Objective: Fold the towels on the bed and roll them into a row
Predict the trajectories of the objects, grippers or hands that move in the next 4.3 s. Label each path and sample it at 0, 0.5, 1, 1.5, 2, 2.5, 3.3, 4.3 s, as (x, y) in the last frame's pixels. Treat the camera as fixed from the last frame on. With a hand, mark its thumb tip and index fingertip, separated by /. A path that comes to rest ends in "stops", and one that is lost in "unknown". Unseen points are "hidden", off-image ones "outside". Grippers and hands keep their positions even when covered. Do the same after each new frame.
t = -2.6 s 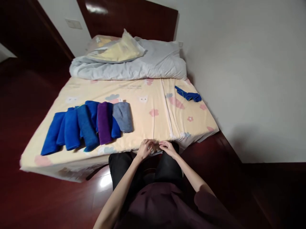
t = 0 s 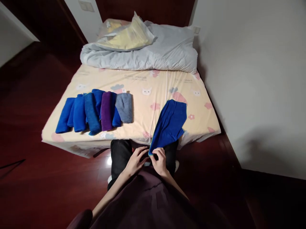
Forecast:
blue towel with green trim: (169, 125) (171, 126) (190, 147) (196, 139) (162, 120) (174, 134) (177, 94) (166, 115)
left hand: (147, 158)/(149, 151) (162, 153)/(164, 153) (164, 135)/(167, 135) (137, 118)/(137, 118) (106, 92)/(108, 90) (104, 103)/(104, 100) (123, 76)/(125, 76) (134, 131)/(135, 133)
right hand: (152, 154)/(151, 154) (168, 154)/(165, 156) (233, 157)/(229, 157) (271, 140)/(272, 141) (252, 129)/(249, 127) (258, 133)/(256, 132) (228, 90)/(227, 91) (201, 134)/(198, 134)

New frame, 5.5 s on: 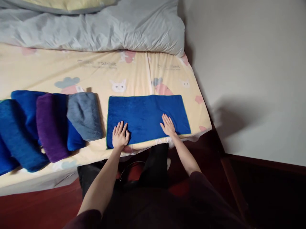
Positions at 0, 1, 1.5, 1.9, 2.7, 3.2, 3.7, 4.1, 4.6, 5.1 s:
left hand: (128, 132)/(127, 123) (167, 125)/(167, 117) (148, 111)/(145, 104) (123, 103)/(120, 96) (124, 122)/(121, 112) (124, 122)/(121, 112) (125, 122)/(121, 112) (124, 122)/(121, 113) (120, 143)/(117, 133) (119, 155)/(113, 146)
right hand: (161, 123)/(162, 115) (180, 121)/(182, 113) (180, 121)/(181, 113) (180, 121)/(181, 113) (174, 116)/(176, 111) (169, 100)/(170, 95) (177, 103)/(180, 98) (183, 123)/(185, 116) (185, 126)/(188, 120) (179, 142)/(179, 137)

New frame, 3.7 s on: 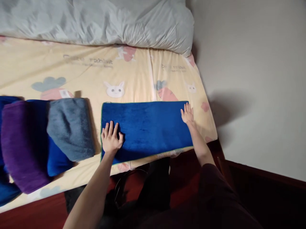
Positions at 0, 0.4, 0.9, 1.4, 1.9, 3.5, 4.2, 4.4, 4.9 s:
blue towel with green trim: (148, 129) (148, 129) (148, 129) (148, 129) (148, 129) (154, 128) (157, 134) (155, 145) (168, 153)
left hand: (121, 133)/(117, 122) (121, 134)/(117, 122) (115, 160)/(111, 148) (114, 176)/(107, 164) (110, 173)/(109, 163) (157, 100)/(156, 98) (153, 93)/(155, 88) unknown
right hand: (181, 111)/(185, 105) (188, 134)/(190, 126) (190, 137)/(193, 130) (183, 157)/(183, 150) (158, 155)/(159, 155) (160, 157)/(156, 152) (176, 165)/(173, 161) (190, 168)/(185, 161) (226, 165)/(215, 153)

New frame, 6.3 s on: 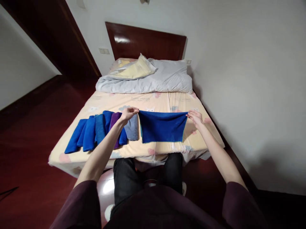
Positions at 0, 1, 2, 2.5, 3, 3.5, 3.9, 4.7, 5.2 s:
blue towel with green trim: (163, 127) (160, 132) (158, 137) (158, 139) (159, 137) (158, 137) (158, 136) (158, 132) (158, 132)
left hand: (141, 111)/(139, 110) (141, 146)/(140, 145) (144, 135)/(143, 132) (142, 126)/(142, 127) (141, 123)/(142, 123) (144, 125)/(145, 124) (144, 123)/(144, 124) (151, 127)/(149, 122) (146, 139)/(146, 134)
right hand: (186, 112)/(189, 111) (178, 144)/(182, 144) (176, 137)/(177, 136) (174, 124)/(175, 126) (175, 122)/(176, 124) (173, 124)/(174, 124) (172, 123)/(173, 124) (164, 129)/(165, 124) (173, 130)/(175, 126)

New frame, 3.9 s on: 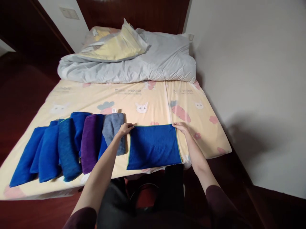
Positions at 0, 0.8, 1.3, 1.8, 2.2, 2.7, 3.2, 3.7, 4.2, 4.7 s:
left hand: (134, 127)/(134, 127) (143, 132)/(141, 125) (138, 152)/(137, 143) (130, 165)/(127, 158) (127, 165)/(128, 162) (146, 160)/(146, 151) (140, 152)/(138, 143) (142, 134)/(135, 127) (159, 151)/(158, 141) (146, 134)/(142, 126)
right hand: (171, 125)/(172, 125) (161, 133)/(162, 126) (173, 136)/(175, 130) (177, 160)/(179, 151) (179, 156)/(180, 154) (162, 149)/(163, 142) (164, 150)/(166, 141) (164, 150)/(166, 141) (163, 149)/(165, 141) (166, 131)/(167, 124)

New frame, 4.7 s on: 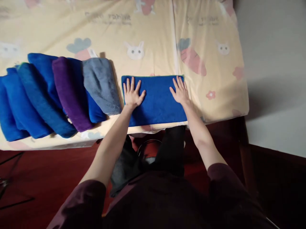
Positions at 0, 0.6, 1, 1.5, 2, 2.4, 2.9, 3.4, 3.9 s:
left hand: (145, 92)/(139, 81) (143, 119)/(138, 107) (134, 131)/(128, 120) (128, 129)/(127, 122) (128, 130)/(131, 120) (129, 131)/(131, 125) (130, 125)/(129, 123) (127, 121)/(126, 120) (125, 119)/(125, 119)
right hand: (171, 88)/(174, 78) (168, 110)/(171, 98) (178, 119)/(179, 109) (186, 124)/(188, 116) (185, 124)/(185, 115) (184, 125)/(183, 120) (185, 121)/(182, 118) (185, 115)/(187, 117) (186, 114)/(186, 115)

